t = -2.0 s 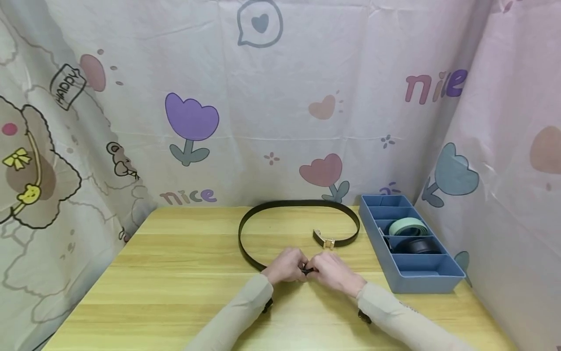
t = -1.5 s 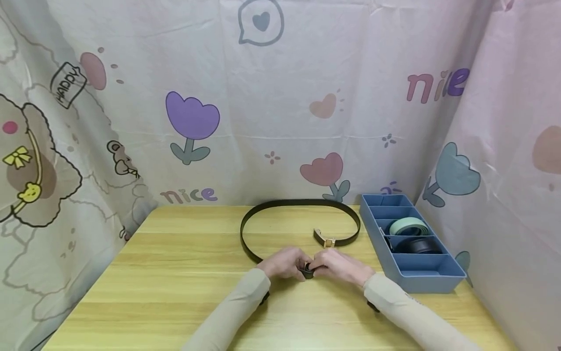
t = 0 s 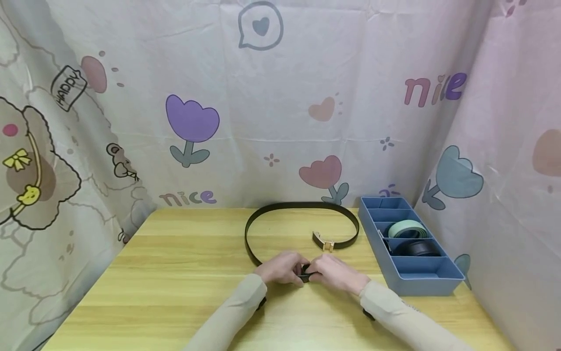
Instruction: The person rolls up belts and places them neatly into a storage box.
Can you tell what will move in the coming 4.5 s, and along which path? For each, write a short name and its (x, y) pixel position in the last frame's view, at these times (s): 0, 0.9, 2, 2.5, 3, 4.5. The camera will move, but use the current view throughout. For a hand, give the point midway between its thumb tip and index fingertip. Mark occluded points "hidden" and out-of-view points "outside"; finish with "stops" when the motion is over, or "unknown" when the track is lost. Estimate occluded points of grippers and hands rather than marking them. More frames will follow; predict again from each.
left hand: (302, 284) (302, 282) (300, 277) (302, 274) stops

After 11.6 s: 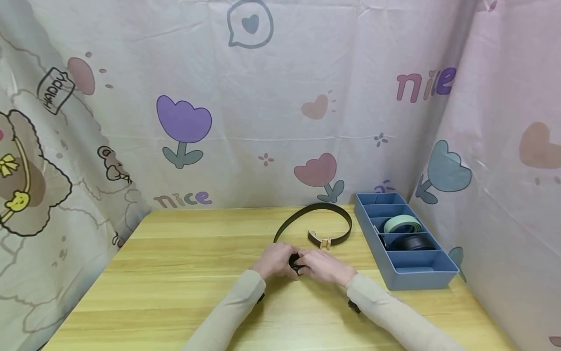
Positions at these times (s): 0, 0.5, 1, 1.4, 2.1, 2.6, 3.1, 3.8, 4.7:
black belt with gold buckle: (298, 214) (297, 213) (298, 215) (298, 216) (297, 217) (296, 216) (291, 215) (286, 217) (282, 219)

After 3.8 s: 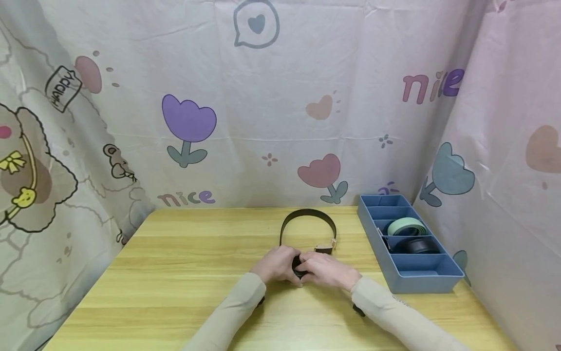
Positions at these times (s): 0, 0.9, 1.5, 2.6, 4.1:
black belt with gold buckle: (289, 217) (285, 220) (282, 222) (278, 226) (294, 255)
left hand: (297, 280) (293, 280) (295, 278) (290, 275) (290, 270)
right hand: (293, 284) (292, 285) (291, 285) (290, 277) (291, 268)

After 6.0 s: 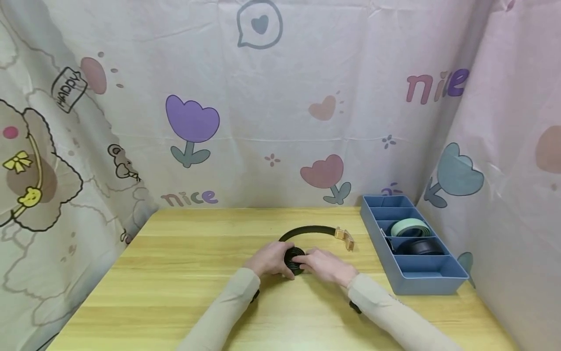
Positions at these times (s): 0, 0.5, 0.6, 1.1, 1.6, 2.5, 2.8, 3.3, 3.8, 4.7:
left hand: (289, 270) (291, 269) (291, 269) (293, 266) (292, 260) (284, 264) (283, 260) (283, 259) (286, 257) (287, 256)
right hand: (290, 268) (288, 268) (289, 267) (288, 268) (288, 265) (285, 260) (283, 263) (283, 260) (284, 258) (295, 248)

